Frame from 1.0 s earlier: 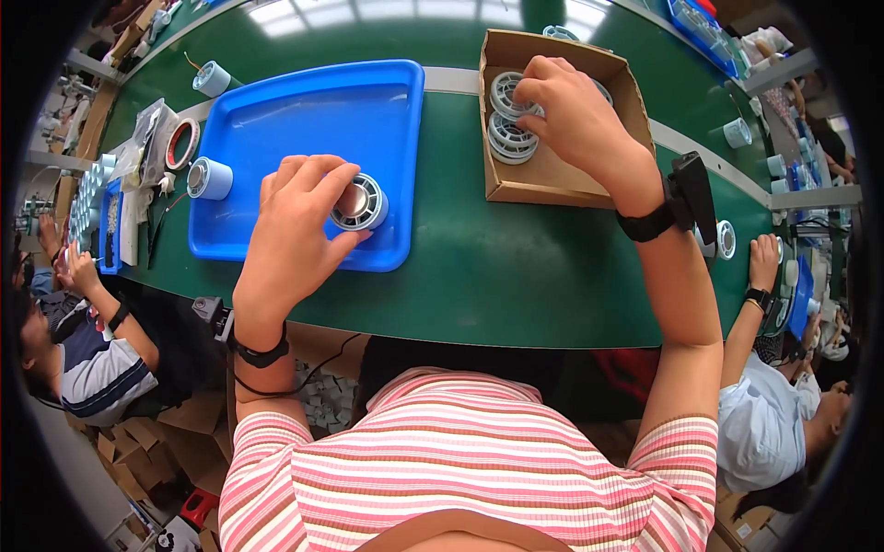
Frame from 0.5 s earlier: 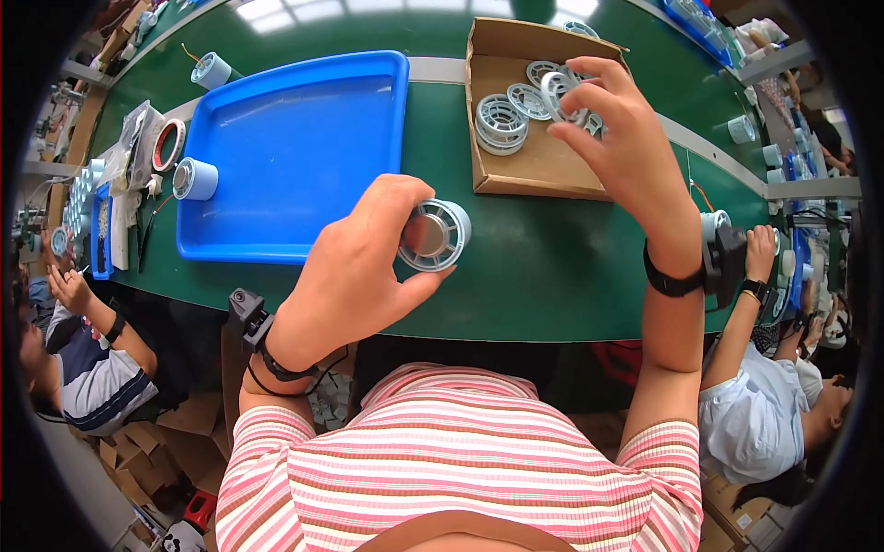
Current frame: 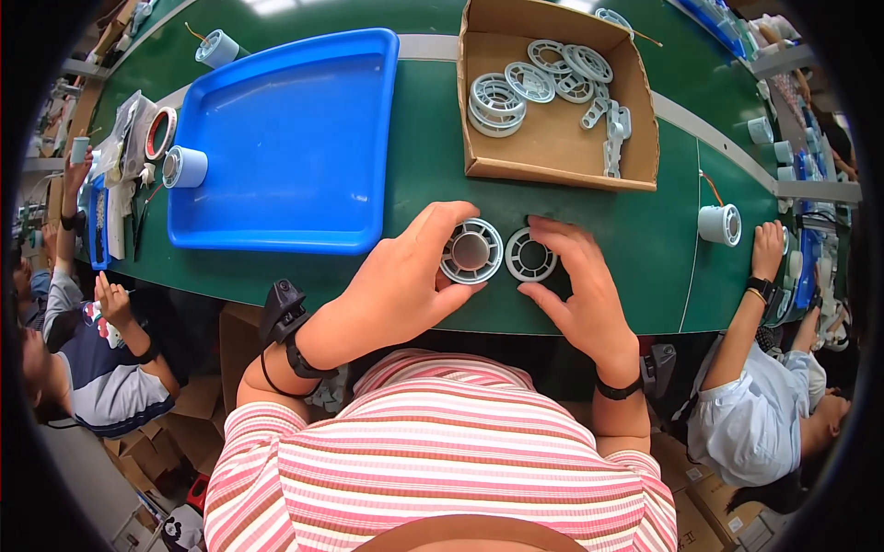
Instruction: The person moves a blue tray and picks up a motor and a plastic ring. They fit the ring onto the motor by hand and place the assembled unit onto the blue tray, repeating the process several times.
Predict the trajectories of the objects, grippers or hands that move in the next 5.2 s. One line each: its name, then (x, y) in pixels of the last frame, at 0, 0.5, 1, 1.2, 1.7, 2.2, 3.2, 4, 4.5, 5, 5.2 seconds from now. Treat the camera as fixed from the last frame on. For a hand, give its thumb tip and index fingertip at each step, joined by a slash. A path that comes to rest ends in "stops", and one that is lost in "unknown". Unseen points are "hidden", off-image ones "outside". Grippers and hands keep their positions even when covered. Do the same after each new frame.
light blue cylindrical motor with wires: (471, 251) (508, 272) (514, 275) (515, 276) (528, 261) (709, 233) stops
pale spoked plastic ring: (530, 254) (512, 271) (517, 276) (519, 278) (529, 269) (720, 240) (720, 240) (720, 240) (720, 240) (720, 240) hidden
light blue cylindrical motor with wires: (184, 167) (184, 167) (184, 167) (184, 167) (184, 167) (198, 170) (494, 264) (517, 276) (523, 280) (570, 260) (669, 234)
pale spoked plastic ring: (529, 81) (529, 81) (529, 81) (529, 81) (529, 81) (529, 81) (567, 252) (523, 280) (523, 280) (570, 262) (679, 232)
left hand: (471, 284)/(473, 217) (502, 304)/(519, 241) (513, 308)/(531, 246) (513, 314)/(532, 257) (508, 297)/(520, 234) (202, 178)/(184, 136) (486, 288)/(507, 228) (517, 304)/(527, 244) (519, 293)/(527, 241) (501, 311)/(523, 257) (489, 296)/(514, 248)
right hand: (528, 287)/(538, 241) (506, 302)/(528, 217) (514, 311)/(531, 240) (518, 313)/(531, 249) (532, 294)/(534, 247) (700, 221)/(718, 199) (589, 264)/(594, 238) (514, 302)/(526, 244) (515, 306)/(525, 250) (557, 274)/(577, 235) (635, 258)/(673, 237)

